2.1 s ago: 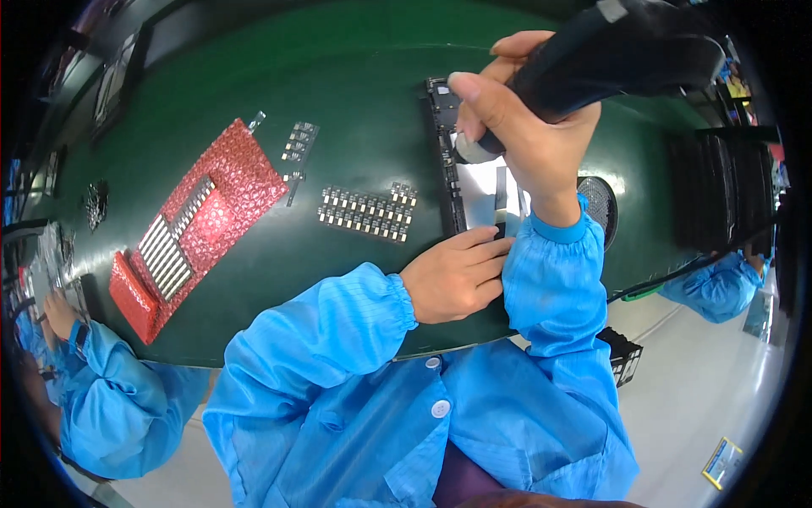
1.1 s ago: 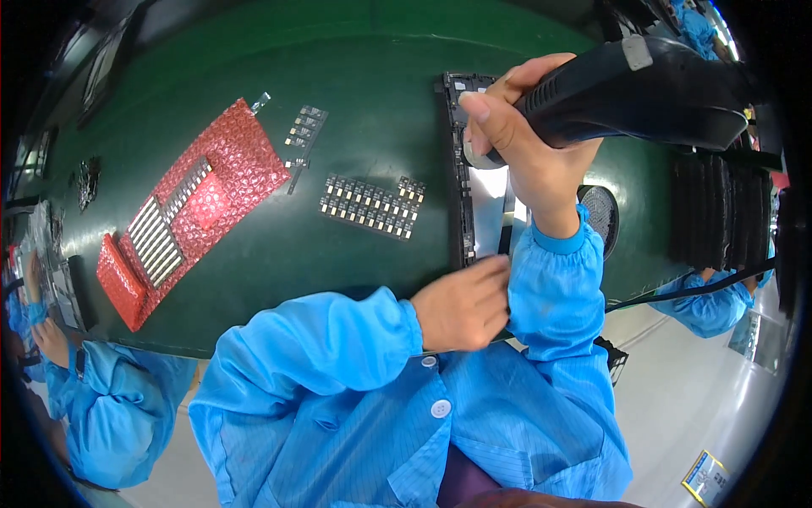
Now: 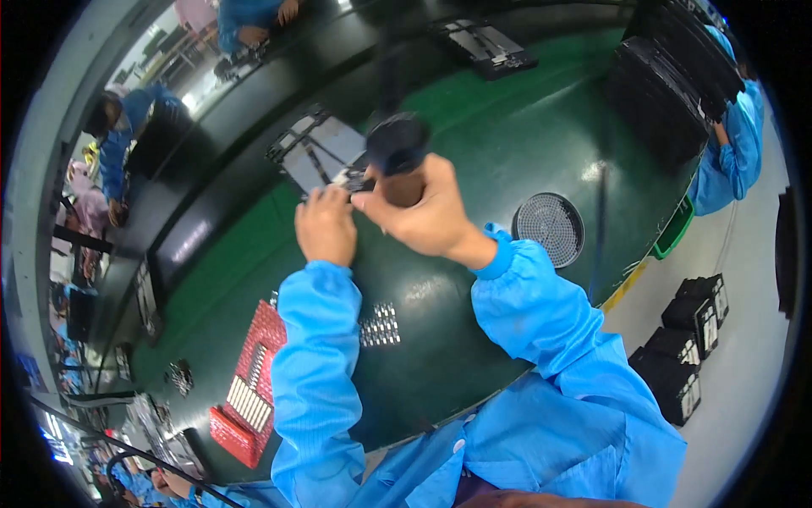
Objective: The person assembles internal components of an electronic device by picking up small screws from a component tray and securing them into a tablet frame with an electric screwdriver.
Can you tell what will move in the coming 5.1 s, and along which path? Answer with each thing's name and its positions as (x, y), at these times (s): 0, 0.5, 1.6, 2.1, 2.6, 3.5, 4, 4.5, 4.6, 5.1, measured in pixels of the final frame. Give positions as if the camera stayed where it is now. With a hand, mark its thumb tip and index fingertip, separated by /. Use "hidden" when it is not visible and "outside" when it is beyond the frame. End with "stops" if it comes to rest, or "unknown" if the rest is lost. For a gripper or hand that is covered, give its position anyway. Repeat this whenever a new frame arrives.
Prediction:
black electric screwdriver: (400, 159) (398, 158) (438, 142) (464, 169) (431, 238) (416, 226) (462, 170) (503, 173) (519, 163) (529, 158)
black and silver tablet frame: (324, 155) (224, 201) stops
black and silver tablet frame: (488, 47) (488, 47) (488, 47) (488, 47) (488, 47) (444, 93) (410, 259) (440, 289) (446, 285) (446, 285)
left hand: (346, 213)/(345, 198) (397, 282)/(389, 258) (439, 312)/(419, 277) (427, 316)/(389, 274) (421, 187)/(404, 156) (392, 145)/(408, 110) (409, 340)/(418, 308) (470, 377)/(465, 355) (457, 375)/(449, 354) (365, 324)/(346, 306)
right hand: (362, 197)/(366, 169) (367, 197)/(375, 176) (405, 157)/(418, 125) (409, 203)/(424, 168) (422, 278)/(419, 223) (422, 251)/(426, 201) (459, 228)/(459, 194) (475, 234)/(454, 190) (475, 215)/(466, 174) (482, 187)/(488, 152)

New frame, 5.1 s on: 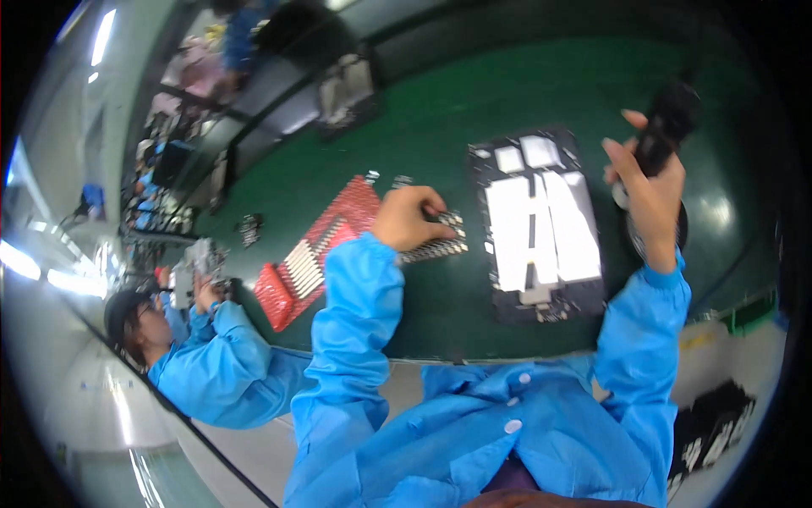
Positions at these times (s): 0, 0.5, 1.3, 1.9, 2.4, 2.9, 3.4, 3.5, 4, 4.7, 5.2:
black electric screwdriver: (660, 137) (667, 148) (688, 147) (690, 149) (697, 152) (688, 144) (711, 160) (712, 160) (713, 161) (710, 159) (677, 146)
small circuit board piece: hidden hidden (525, 232) (521, 218) (506, 215) (490, 212) (483, 215) (486, 214) (488, 208) (500, 222) (496, 213)
left hand: (450, 234)/(439, 210) (447, 222)/(440, 213) (522, 231)/(516, 232) (522, 229)/(519, 217) unknown
right hand: (609, 143)/(624, 115) (613, 144)/(634, 110) (645, 141)/(659, 114) (647, 138)/(660, 124) (652, 140)/(667, 129) (644, 140)/(658, 129) (667, 150)/(681, 127) (667, 149)/(681, 126) (670, 152)/(683, 130) (663, 148)/(681, 122) (619, 151)/(639, 118)

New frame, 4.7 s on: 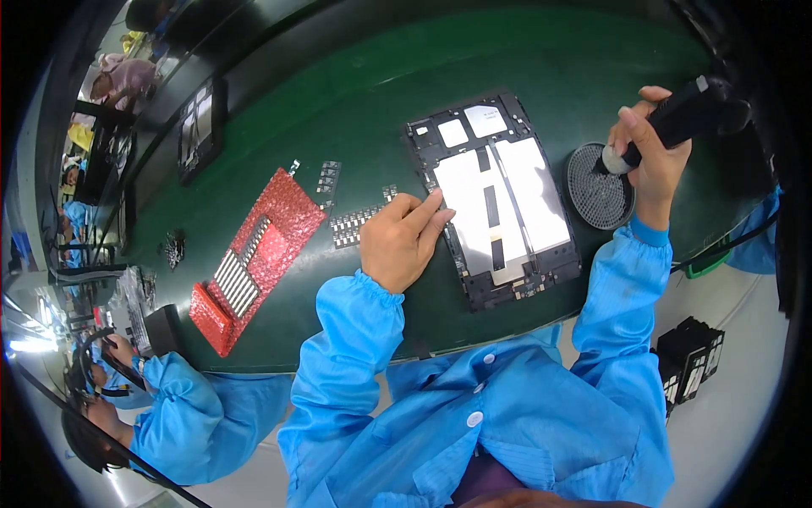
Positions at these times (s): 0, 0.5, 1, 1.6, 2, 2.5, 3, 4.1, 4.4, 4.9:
black electric screwdriver: (672, 122) (646, 110) (660, 126) (665, 131) (666, 127) (453, 61) (449, 61) (416, 105) (400, 101) (618, 74)
small circuit board piece: (443, 201) (439, 191) (434, 187) (436, 193) hidden hidden hidden hidden hidden hidden
left hand: (440, 213)/(434, 197) (439, 205)/(436, 187) (428, 194)/(426, 180) (429, 201)/(431, 188) (472, 233)/(435, 189) (485, 236)/(442, 192) (488, 236)/(444, 191) (483, 241)/(442, 194) (475, 237)/(434, 189) (479, 238)/(443, 194)
right hand: (623, 111)/(639, 87) (583, 115)/(601, 81) (600, 120)/(619, 86) (606, 128)/(619, 94) (606, 121)/(622, 83) (378, 123)/(388, 71) (378, 120)/(392, 76) (367, 155)/(379, 118) (363, 151)/(376, 117) (519, 109)/(546, 31)

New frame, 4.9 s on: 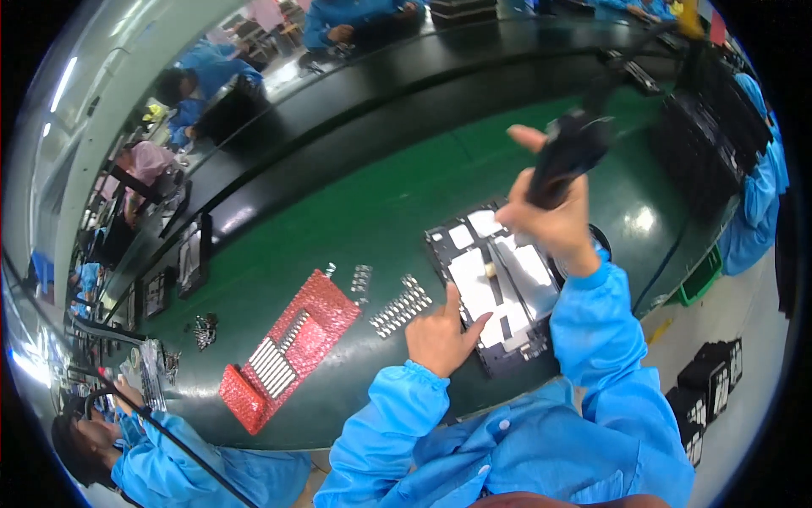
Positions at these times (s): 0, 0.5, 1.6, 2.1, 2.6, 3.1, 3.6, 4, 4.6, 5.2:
black electric screwdriver: (562, 163) (626, 168) (624, 171) (470, 178) (473, 172) (481, 167) (474, 179) (470, 180) stops
black and silver tablet frame: (497, 287) (497, 287) (500, 268) (497, 278) (495, 274) (484, 279) stops
left hand: (484, 316)/(450, 284) (464, 306)/(447, 282) (517, 351)/(529, 328) (528, 344)/(536, 315) (531, 344)/(537, 315) (504, 328)/(493, 308) (455, 284)/(450, 279) stops
right hand: (497, 209)/(509, 145) (587, 172)/(598, 156) (579, 170)/(593, 156) (423, 221)/(433, 195) (425, 213)/(436, 191) (427, 217)/(438, 192) (417, 233)/(428, 207) (416, 237)/(423, 204) (420, 228)/(428, 198) (418, 230)/(426, 204)

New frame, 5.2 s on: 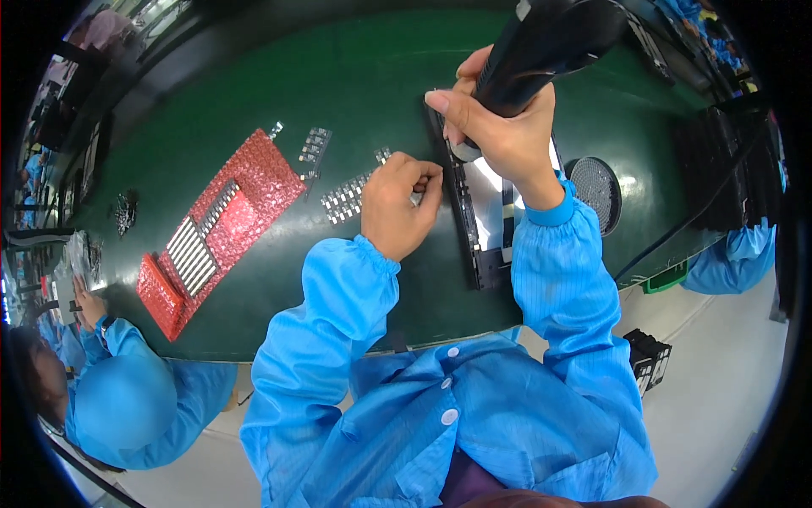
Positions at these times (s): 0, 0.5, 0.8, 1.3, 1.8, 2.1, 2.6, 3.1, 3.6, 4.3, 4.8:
black electric screwdriver: (527, 61) (529, 68) (580, 66) (630, 85) (524, 52) (518, 56) (521, 55) (541, 59) (544, 51) (528, 45) (522, 54)
black and silver tablet frame: (495, 193) (495, 193) (495, 193) (464, 94) (245, 27) stops
right hand: (433, 99)/(456, 69) (436, 105)/(459, 75) (488, 63)/(517, 38) (538, 62)/(568, 42) (471, 62)/(488, 47) (458, 70)/(477, 58) (459, 71)/(479, 56) (479, 69)/(497, 55) (476, 61)/(495, 50) (460, 61)/(483, 48) (460, 67)/(484, 54)

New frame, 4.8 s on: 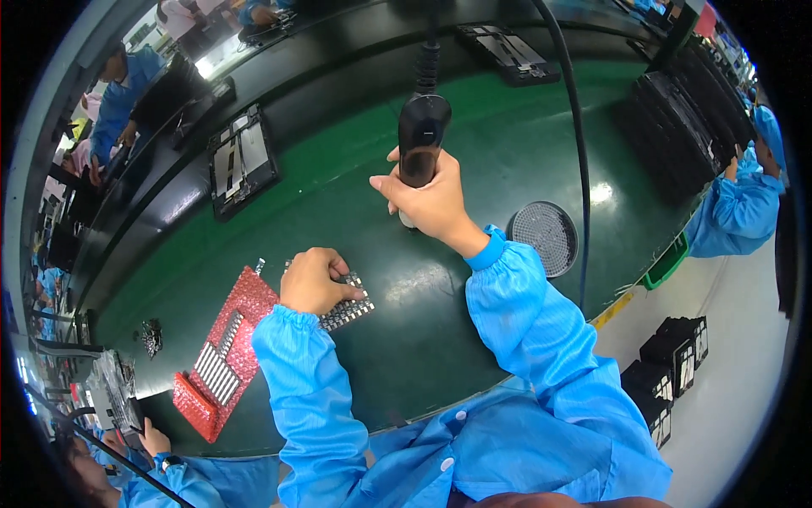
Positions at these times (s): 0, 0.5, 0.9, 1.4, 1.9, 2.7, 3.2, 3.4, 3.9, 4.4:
black electric screwdriver: (421, 142) (430, 127) (439, 130) (443, 133) (440, 137) (464, 196) (399, 265) (407, 259) (403, 240) (547, 191)
black and silver tablet frame: (507, 53) (507, 53) (507, 53) (507, 53) (507, 53) (507, 53) (507, 53) (491, 58) (482, 67) (426, 236)
left hand: (358, 297)/(338, 275) (316, 269)/(308, 255) (286, 283)/(276, 271) (372, 286)/(355, 266) (354, 278)/(343, 258) (373, 243)/(363, 222) (456, 105)/(439, 69) (454, 103)/(441, 62) (398, 116)/(414, 89) (405, 295)/(413, 256)
right hand: (374, 178)/(391, 156) (380, 166)/(395, 146) (387, 168)/(402, 149) (391, 168)/(405, 148) (391, 170)/(407, 148) (439, 236)/(443, 197) (409, 294)/(403, 247) (415, 287)/(414, 238) (407, 274)/(406, 235) (498, 234)/(507, 191)

